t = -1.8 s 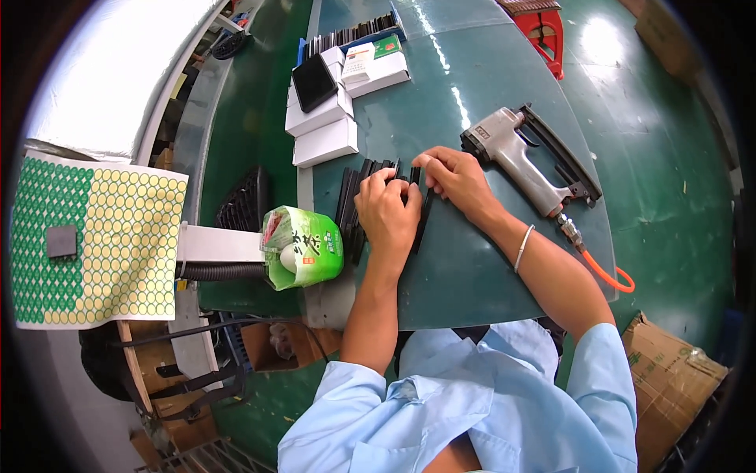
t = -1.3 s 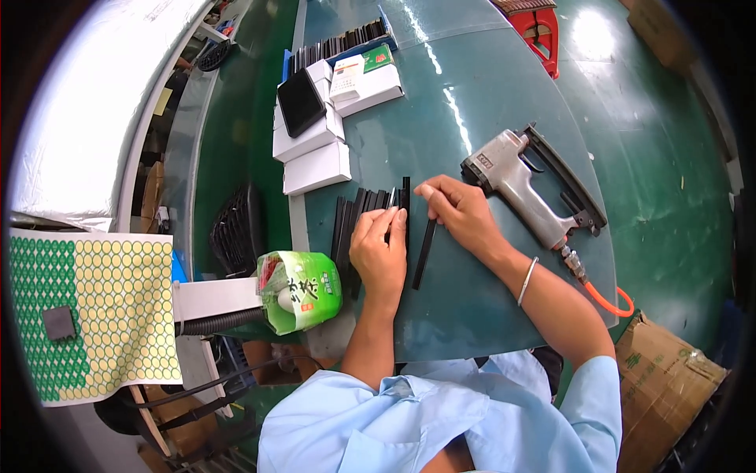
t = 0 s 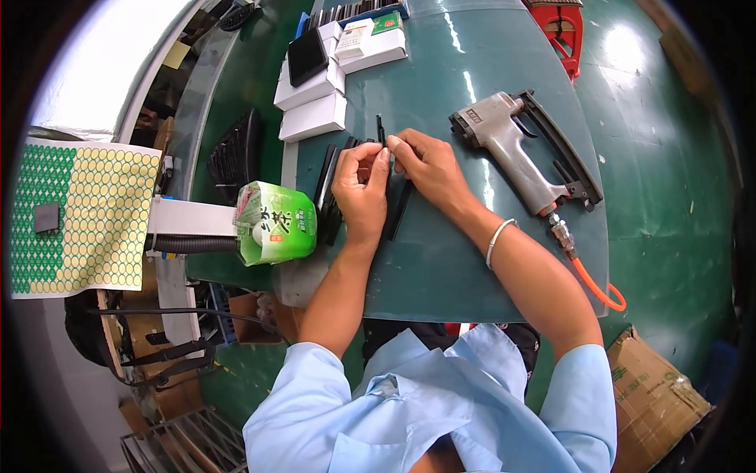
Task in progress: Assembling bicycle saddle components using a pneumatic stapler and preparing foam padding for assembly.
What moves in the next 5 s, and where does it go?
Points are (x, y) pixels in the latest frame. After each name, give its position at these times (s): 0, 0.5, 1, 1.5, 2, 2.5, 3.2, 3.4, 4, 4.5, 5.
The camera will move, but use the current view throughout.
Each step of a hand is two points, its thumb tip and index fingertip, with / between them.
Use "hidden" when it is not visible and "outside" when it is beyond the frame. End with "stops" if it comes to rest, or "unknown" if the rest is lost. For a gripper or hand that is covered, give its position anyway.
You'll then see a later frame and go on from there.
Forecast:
black staple strip: (383, 142) (367, 148) (367, 154) (380, 150) (402, 132) (410, 131) (400, 136) (404, 135) (399, 139) (395, 140) (393, 139)
black staple strip: hidden hidden hidden hidden (382, 155) (384, 157) (388, 141) (380, 138) (384, 138) (392, 141) (390, 139)
left hand: (386, 152)/(381, 150) (364, 148)/(363, 148) (362, 154)/(357, 146) (359, 152)/(360, 144) (381, 153)/(376, 152) (394, 171)/(379, 170) (387, 152)/(382, 155) (382, 150)/(379, 153) (386, 154)/(384, 155) stops
right hand: (394, 140)/(394, 152) (384, 158)/(382, 154) (378, 175)/(380, 162) (386, 164)/(391, 156) (403, 145)/(408, 143) (412, 142)/(417, 142) (402, 148)/(407, 147) (403, 146)/(409, 147) (399, 150)/(403, 152) stops

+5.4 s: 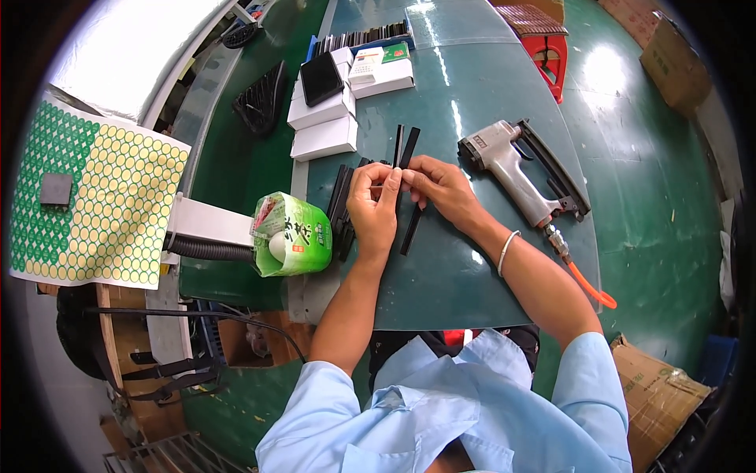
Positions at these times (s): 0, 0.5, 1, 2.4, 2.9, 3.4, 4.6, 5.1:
black staple strip: (405, 161) (401, 162) (401, 161) (406, 164) (405, 169) (401, 173) (393, 172) (382, 176)
black staple strip: (396, 161) (394, 160) (399, 160) (401, 187) hidden hidden hidden hidden
left hand: (398, 172)/(394, 175) (394, 172)/(391, 173) (395, 171)/(395, 172) (396, 172)/(398, 171) (397, 172)/(396, 169) (394, 173)/(391, 169) (393, 175)/(391, 162) (384, 171)/(379, 160)

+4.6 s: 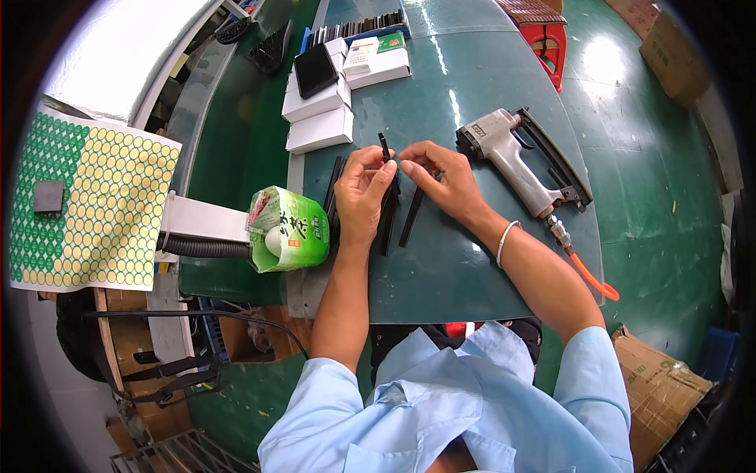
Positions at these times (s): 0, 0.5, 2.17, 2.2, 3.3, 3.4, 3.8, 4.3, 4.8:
pile of black staple strips: (338, 195) (338, 195) (338, 195) (338, 195) (338, 195) (338, 195) (368, 186) (372, 190) (374, 189)
black staple strip: (390, 163) (379, 167) (399, 181) (402, 182) (340, 168) (343, 168) hidden hidden hidden
black staple strip: (411, 215) (411, 215) (411, 215) (412, 214) (402, 201) (424, 209) (424, 209) (415, 209) hidden
left hand: (391, 166)/(388, 152) (381, 162)/(376, 150) (422, 193)/(399, 192) (425, 198)/(401, 195) (352, 157)/(363, 172) (357, 157)/(364, 169) (404, 187)/(379, 168) (426, 214)/(375, 154) (412, 207)/(354, 158)
right hand: (406, 166)/(406, 157) (406, 168)/(406, 162) (419, 148)/(418, 151) stops

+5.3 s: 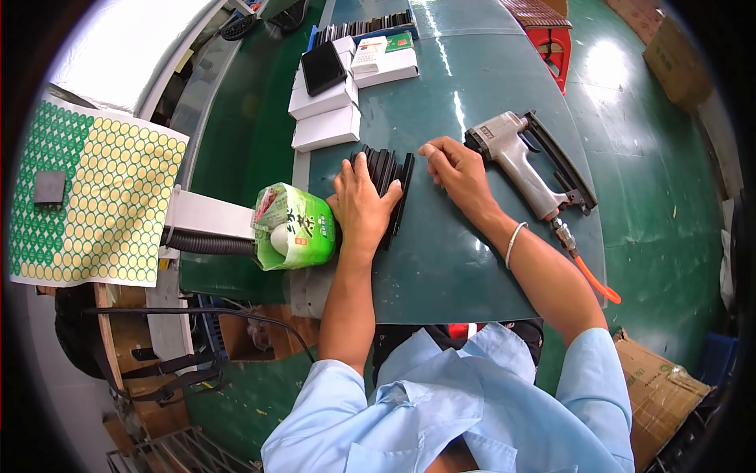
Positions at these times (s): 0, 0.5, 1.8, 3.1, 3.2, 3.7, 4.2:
left hand: (398, 184)/(357, 156) (418, 202)/(367, 155) (383, 178)/(366, 154) (418, 199)/(369, 153) (416, 198)/(369, 153) (393, 186)/(372, 160) (376, 176)/(371, 163)

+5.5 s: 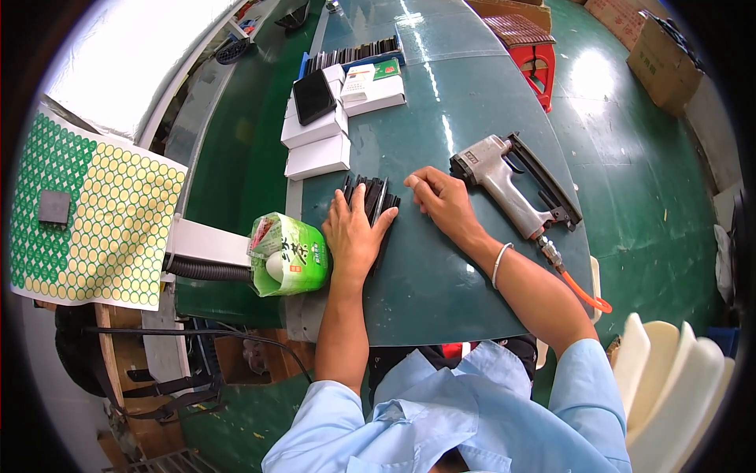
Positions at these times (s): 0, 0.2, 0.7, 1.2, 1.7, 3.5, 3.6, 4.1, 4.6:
cream foam saddle pad: hidden hidden (597, 366) (597, 366) (606, 372) (532, 239) (537, 238) (513, 233) (513, 251)
left hand: (396, 211)/(357, 186) (396, 207)/(359, 182) (361, 181)/(347, 170) (476, 239)/(466, 216) (607, 315)/(598, 300) (528, 308)/(512, 275) (535, 308)/(518, 275) (525, 311)/(519, 282) (548, 312)/(527, 271)
right hand: (413, 181)/(411, 184) (416, 179)/(413, 183) (479, 207)/(479, 204) (569, 395)/(563, 394) (619, 383)/(619, 378) unknown

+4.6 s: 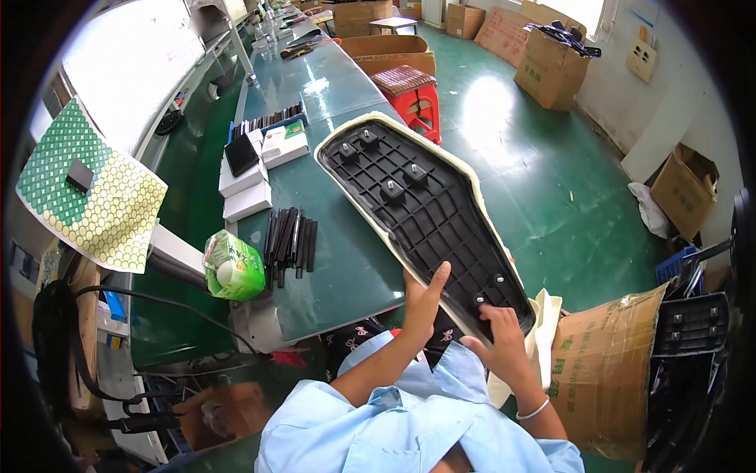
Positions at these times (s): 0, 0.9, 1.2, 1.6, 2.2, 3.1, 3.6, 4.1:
cream foam saddle pad: (408, 242) (460, 89) (391, 62) (308, 113) (331, 123) (347, 120) stops
black plastic saddle base: (428, 219) (430, 150) (373, 99) (340, 102) (335, 105) (348, 101) stops
cream foam saddle pad: (545, 331) (545, 331) (545, 331) (545, 331) (545, 331) (545, 340) (583, 350) (607, 304)
left hand: (439, 263)/(418, 247) (458, 196)/(441, 172) (395, 114)/(377, 104) (352, 104)/(328, 107) (308, 111)/(286, 122) (401, 118)/(389, 112) (526, 285)/(527, 274) (554, 311)/(558, 282)
right hand: (468, 335)/(484, 310) (535, 250)/(580, 231) (557, 237)/(534, 216) (539, 313)/(527, 312) (507, 368)/(499, 373) (540, 383)/(530, 385) (571, 350)/(567, 349) (582, 322)/(586, 316)

